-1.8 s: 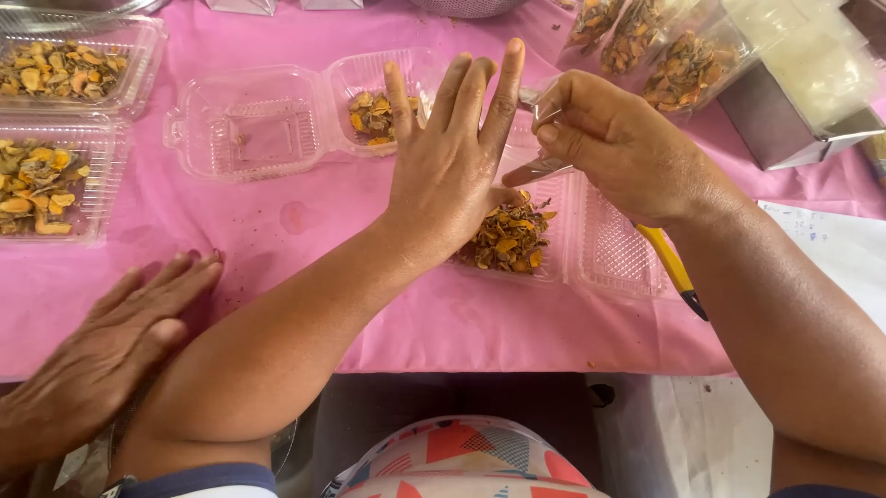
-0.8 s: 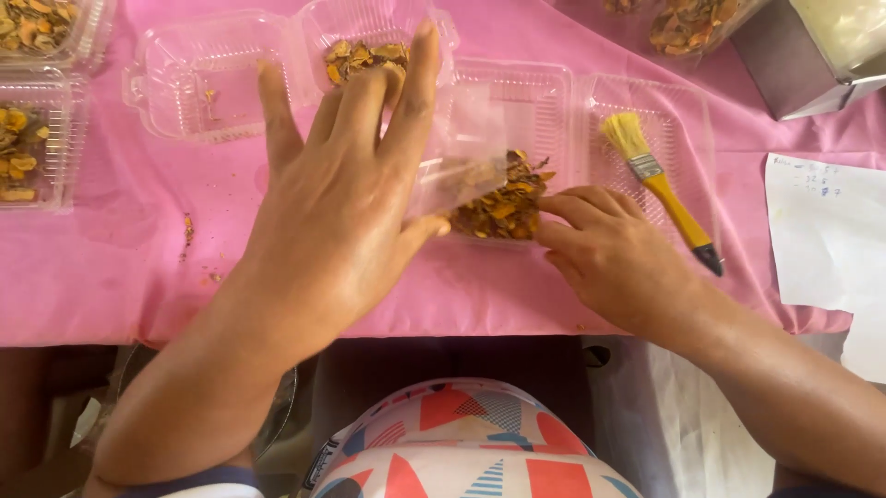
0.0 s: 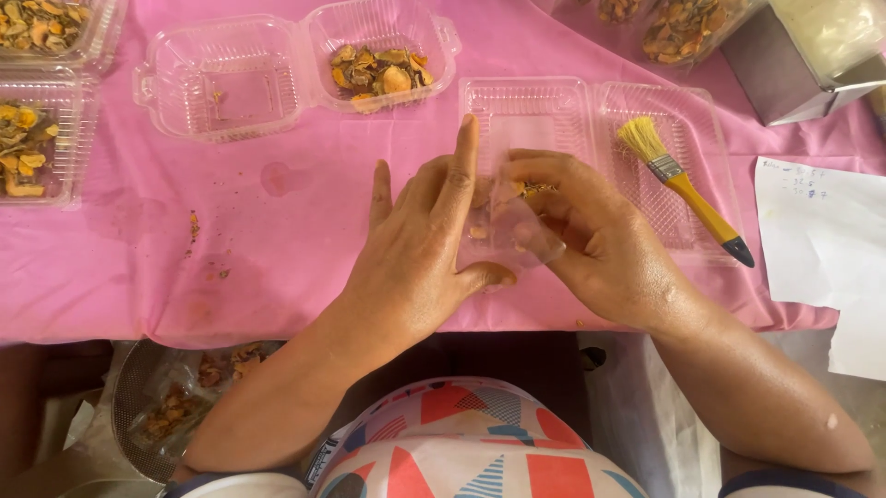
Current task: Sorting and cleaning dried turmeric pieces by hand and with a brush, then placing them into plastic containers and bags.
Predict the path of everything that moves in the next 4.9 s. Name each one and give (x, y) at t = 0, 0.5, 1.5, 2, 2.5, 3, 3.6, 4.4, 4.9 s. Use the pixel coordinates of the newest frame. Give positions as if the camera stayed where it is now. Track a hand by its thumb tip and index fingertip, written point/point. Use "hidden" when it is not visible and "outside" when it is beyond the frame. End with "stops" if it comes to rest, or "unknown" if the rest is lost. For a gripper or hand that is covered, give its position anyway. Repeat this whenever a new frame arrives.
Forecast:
small clear plastic bag: (501, 214) (482, 215) (459, 204) (480, 231) (454, 293) (449, 272) (446, 270) (453, 339) (454, 369)
left hand: (510, 284)/(471, 126) (441, 189)/(447, 144) (398, 189)/(394, 182) (423, 227)/(422, 221) (438, 289)/(418, 256) (508, 332)/(374, 205) (455, 291)/(374, 196) (390, 350)/(428, 295) (377, 380)/(423, 328)
right hand: (516, 225)/(504, 175) (537, 248)/(542, 153) (480, 273)/(488, 206) (520, 248)/(553, 129) (476, 231)/(491, 265) (450, 244)/(482, 270) (473, 260)/(489, 252) (556, 388)/(506, 381) (556, 422)/(504, 377)

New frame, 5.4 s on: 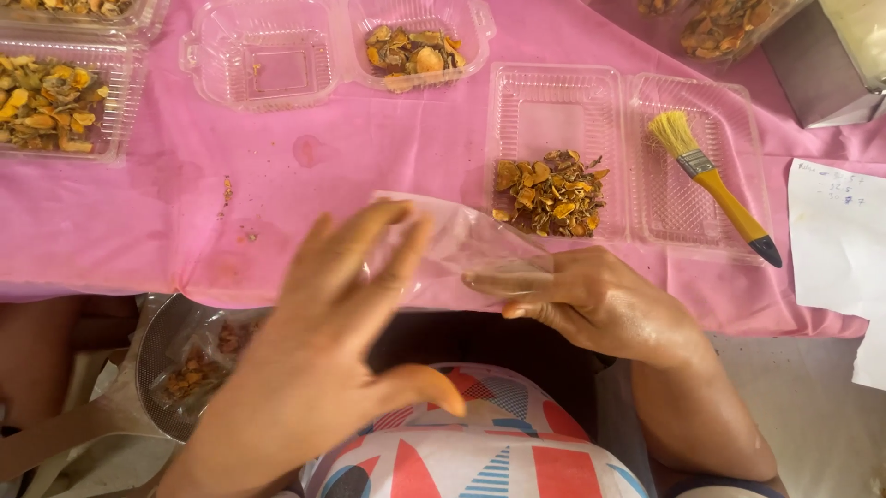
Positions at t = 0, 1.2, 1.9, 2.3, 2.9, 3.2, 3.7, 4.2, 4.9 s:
small clear plastic bag: (450, 256) (469, 173) (477, 137) (481, 139) (481, 142) (480, 143) (492, 120) (476, 122) (474, 127)
left hand: (466, 418)/(436, 218) (486, 246)/(503, 72) (499, 195)/(529, 27) (516, 197)/(551, 32) (535, 196)/(543, 16) (533, 190)/(547, 17) (540, 162)/outside (526, 159)/outside (529, 177)/(527, 7)
right hand: (518, 308)/(475, 282) (569, 213)/(528, 176) (563, 137)/(554, 107) (570, 122)/(553, 96) (548, 133)/(531, 102) (540, 137)/(528, 111) (572, 66)/(548, 59) (556, 186)/(529, 164) (564, 135)/(551, 108)

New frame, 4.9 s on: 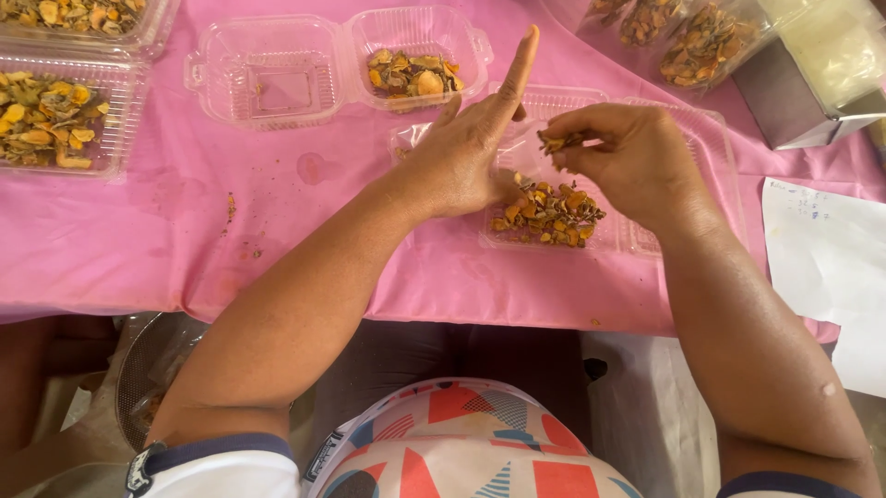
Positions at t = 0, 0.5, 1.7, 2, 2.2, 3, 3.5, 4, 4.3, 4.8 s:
small clear plastic bag: (473, 149) (472, 153) (541, 85) (565, 86) (561, 89) (453, 163) (447, 162) (448, 167) (450, 169) (441, 170)
bunch of dried turmeric pieces: (547, 214) (547, 214) (547, 214) (547, 214) (547, 214) (547, 214) (532, 217) (540, 215) (552, 176) (510, 150)
left hand: (524, 196)/(526, 43) (525, 202)/(531, 45) (512, 185)/outside (498, 136)/(503, 56) (456, 71)/(475, 49) (487, 205)/(498, 32) (475, 203)/(506, 33) (477, 223)/(504, 44) (472, 223)/(512, 57) (482, 221)/(520, 60)
right hand: (557, 157)/(545, 132) (521, 154)/(517, 133) (613, 3)/(603, 31) outside/(645, 4) outside/(642, 11) (562, 142)/(557, 110) (541, 228)/(514, 185) (570, 211)/(537, 198) (562, 183)/(547, 168) (508, 156)/(498, 137)

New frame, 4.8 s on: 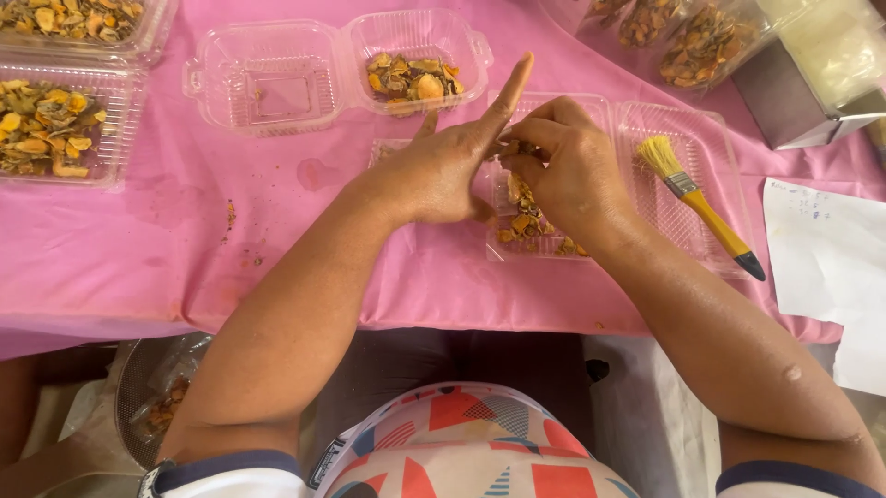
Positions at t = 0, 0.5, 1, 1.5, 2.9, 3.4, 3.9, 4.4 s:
small clear plastic bag: (443, 173) (446, 163) (465, 145) (461, 175) stops
bunch of dried turmeric pieces: (512, 152) (491, 164) (474, 137) (424, 202) (489, 180) (491, 185) (492, 185) (485, 186)
left hand: (484, 223)/(522, 61) (503, 194)/(512, 27) (518, 160)/outside (509, 188)/(486, 11) (484, 211)/(531, 71) (481, 212)/(532, 73) (488, 215)/(531, 71) (489, 214)/(531, 67)
right hand: (510, 158)/(500, 139) (523, 140)/(489, 129) (545, 161)/(533, 135) (534, 235)/(506, 202) (548, 163)/(526, 135) (584, 214)/(552, 202) (577, 230)/(545, 194) (563, 225)/(527, 224)

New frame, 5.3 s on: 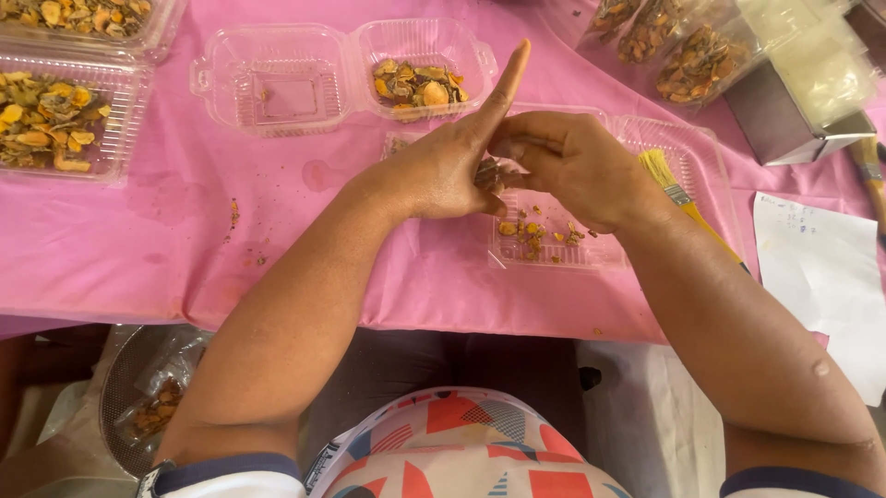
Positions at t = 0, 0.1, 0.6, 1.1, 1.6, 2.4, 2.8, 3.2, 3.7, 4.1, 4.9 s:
small clear plastic bag: (457, 166) (461, 164) (485, 158) (487, 156) (474, 172) (483, 176) stops
left hand: (502, 208)/(521, 46) (509, 205)/(519, 37) (542, 187)/outside (544, 194)/outside (498, 199)/(528, 43) (503, 199)/(533, 47) (497, 205)/(531, 49) (493, 204)/(533, 51) (504, 209)/(534, 52) (498, 210)/(534, 55) (484, 231)/(531, 74)
right hand: (507, 149)/(483, 144) (506, 146)/(485, 143) (530, 131)/(527, 133) (539, 103)/(518, 115) (608, 175)/(601, 169) (538, 240)/(512, 224) (545, 233)/(533, 225) (586, 248)/(560, 214) (564, 237)/(534, 225) (609, 248)/(533, 234) (570, 185)/(566, 176)

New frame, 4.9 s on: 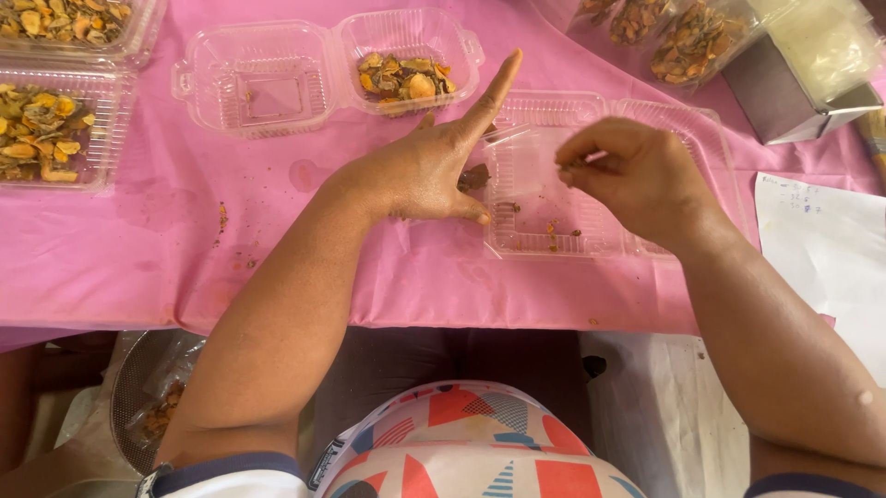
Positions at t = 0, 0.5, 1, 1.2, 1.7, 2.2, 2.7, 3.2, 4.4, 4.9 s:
small clear plastic bag: (464, 172) (457, 174) (463, 175) (466, 177) (467, 175) (466, 176) (468, 175) (467, 174) (448, 177) (506, 130)
bunch of dried turmeric pieces: (471, 177) (477, 179) (484, 180) (487, 183) (486, 180) (483, 184) (484, 183) (481, 184) (427, 202) (503, 156)
left hand: (474, 224)/(512, 61) (482, 212)/(513, 55) (500, 201)/(515, 51) (492, 202)/(509, 49) (486, 203)/(509, 42) (488, 205)/(508, 43) (491, 205)/(508, 45) (489, 206)/(508, 44) (498, 199)/(493, 17) (488, 117)/(504, 36)
right hand: (560, 174)/(556, 164) (516, 142)/(505, 126) (553, 143)/(533, 122) (577, 209)/(569, 198) (553, 225)/(529, 226) (561, 221)/(529, 217) (604, 233)/(541, 237) (595, 222)/(569, 236) (499, 144)/(488, 140) (537, 41)/(548, 53)

